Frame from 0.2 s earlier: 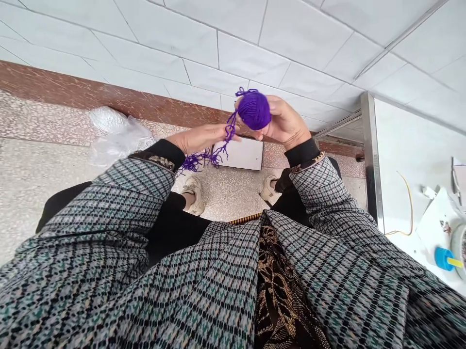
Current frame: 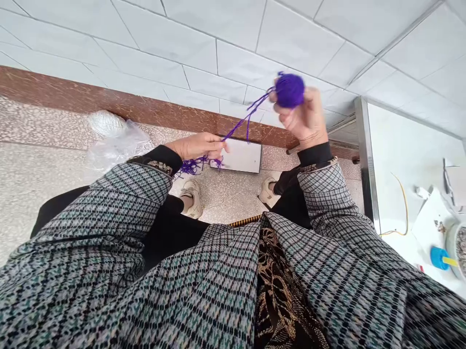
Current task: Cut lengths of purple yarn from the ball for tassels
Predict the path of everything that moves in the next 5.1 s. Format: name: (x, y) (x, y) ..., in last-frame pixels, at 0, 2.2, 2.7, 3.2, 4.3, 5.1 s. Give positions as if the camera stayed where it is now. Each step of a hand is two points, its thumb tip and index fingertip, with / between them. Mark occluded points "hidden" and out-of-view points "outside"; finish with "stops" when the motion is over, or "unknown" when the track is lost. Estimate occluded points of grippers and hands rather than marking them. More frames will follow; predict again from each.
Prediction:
purple yarn ball: (289, 90) outside hidden hidden hidden outside
tangle of loose purple yarn: (194, 166) hidden (168, 170) stops

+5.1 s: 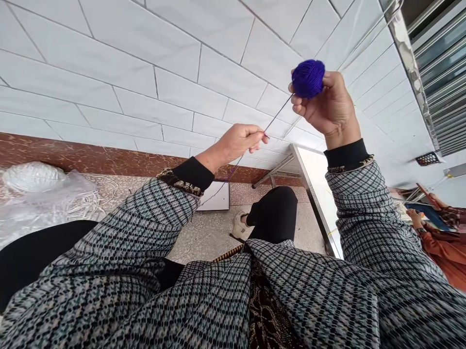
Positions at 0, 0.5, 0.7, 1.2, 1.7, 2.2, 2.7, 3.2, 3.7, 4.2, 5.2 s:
purple yarn ball: (308, 79) (358, 59) (300, 90) (324, 78) (333, 91) (277, 106) (337, 95) (298, 106) (289, 108) (256, 114) (269, 100)
left hand: (265, 135)/(263, 143) (204, 150)/(199, 156) (222, 131)/(230, 123) (224, 137)/(218, 145) (181, 127)/(173, 130) (259, 128)/(264, 131) (208, 161)/(194, 162) (240, 162)/(246, 153) (237, 150)/(237, 149) (262, 161)/(252, 167) (233, 146)/(238, 127)
right hand: (312, 66)/(309, 70) (365, 50)/(351, 52) (302, 71)/(295, 84) (329, 79)/(319, 80) (338, 85)/(332, 92) (276, 95)/(275, 104) (343, 88)/(328, 94) (301, 92)/(284, 103) (291, 86)/(280, 101) (256, 93)/(249, 107) (274, 79)/(262, 87)

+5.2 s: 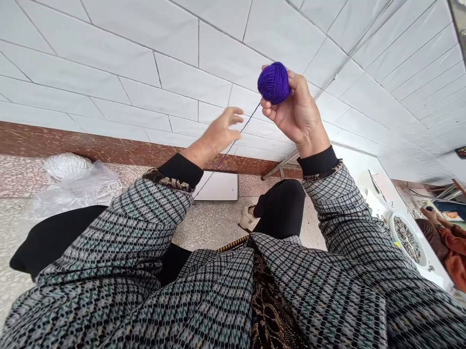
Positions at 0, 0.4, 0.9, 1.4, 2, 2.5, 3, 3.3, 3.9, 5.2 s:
purple yarn ball: (275, 82) (305, 75) (237, 105) (239, 116) (258, 115) (247, 130) (241, 120) (238, 140) (247, 120) (362, 110)
left hand: (238, 136)/(243, 116) (228, 160)/(221, 165) (227, 126)/(235, 122) (215, 154)/(218, 157) (218, 151)/(217, 158) (218, 152)/(215, 159) (222, 154)/(216, 162) (218, 147)/(209, 155) (223, 156)/(217, 162) (196, 190)/(179, 200)
right hand: (280, 54)/(268, 67) (322, 37)/(300, 69) (234, 89)/(235, 101) (236, 108)/(239, 113) (255, 108)/(257, 113) (240, 131)/(245, 125) (238, 119)/(236, 120) (232, 137)/(228, 135) (248, 121)/(239, 120) (360, 114)/(359, 124)

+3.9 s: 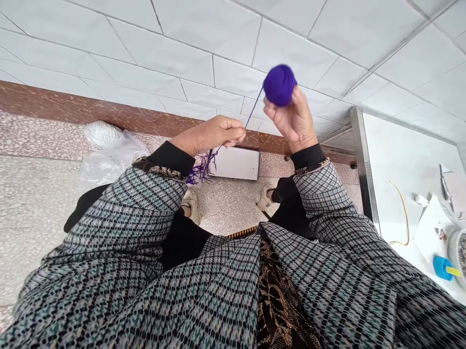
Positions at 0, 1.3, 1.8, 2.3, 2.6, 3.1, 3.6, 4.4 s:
purple yarn ball: (280, 85) outside outside hidden (306, 73) (298, 52) (279, 123) (293, 66)
tangle of loose purple yarn: (201, 170) (201, 174) (188, 181) (188, 181) (188, 181) (188, 181) (188, 181) (206, 182)
left hand: (245, 135)/(237, 143) (215, 169)/(200, 177) unknown
right hand: (282, 88)/(268, 85) outside unknown

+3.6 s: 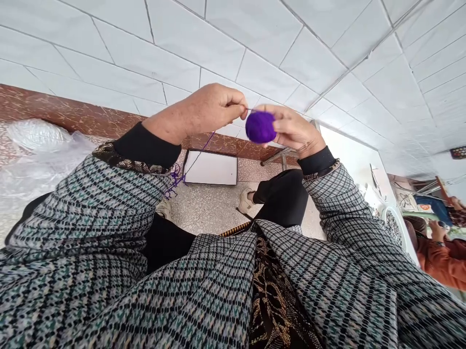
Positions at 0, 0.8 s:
purple yarn ball: (261, 127) (269, 86)
tangle of loose purple yarn: (175, 179) (194, 179)
left hand: (238, 111)/(234, 122) (250, 138)/(246, 144)
right hand: (262, 127)/(249, 119) (261, 89)/(273, 82)

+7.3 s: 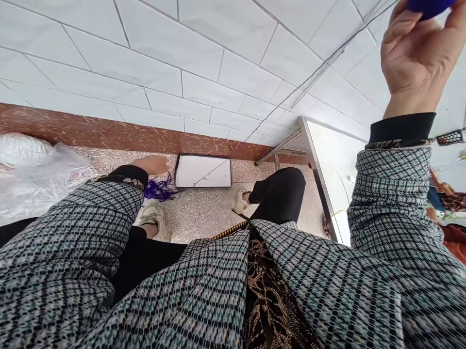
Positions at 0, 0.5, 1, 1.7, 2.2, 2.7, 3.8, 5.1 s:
purple yarn ball: (430, 7) outside outside (233, 75) (229, 84) (231, 78) (222, 141) (330, 81)
tangle of loose purple yarn: (159, 189) (159, 189) (159, 189) (159, 189) (159, 189) (159, 189) (167, 181) (152, 182)
left hand: (182, 164)/(167, 161) (190, 138)/(193, 132) (186, 106)/(193, 99) (221, 113)/(216, 95) (211, 105)/(200, 115) (216, 118)/(216, 127) (212, 125)/(198, 132) (180, 162)/(173, 170)

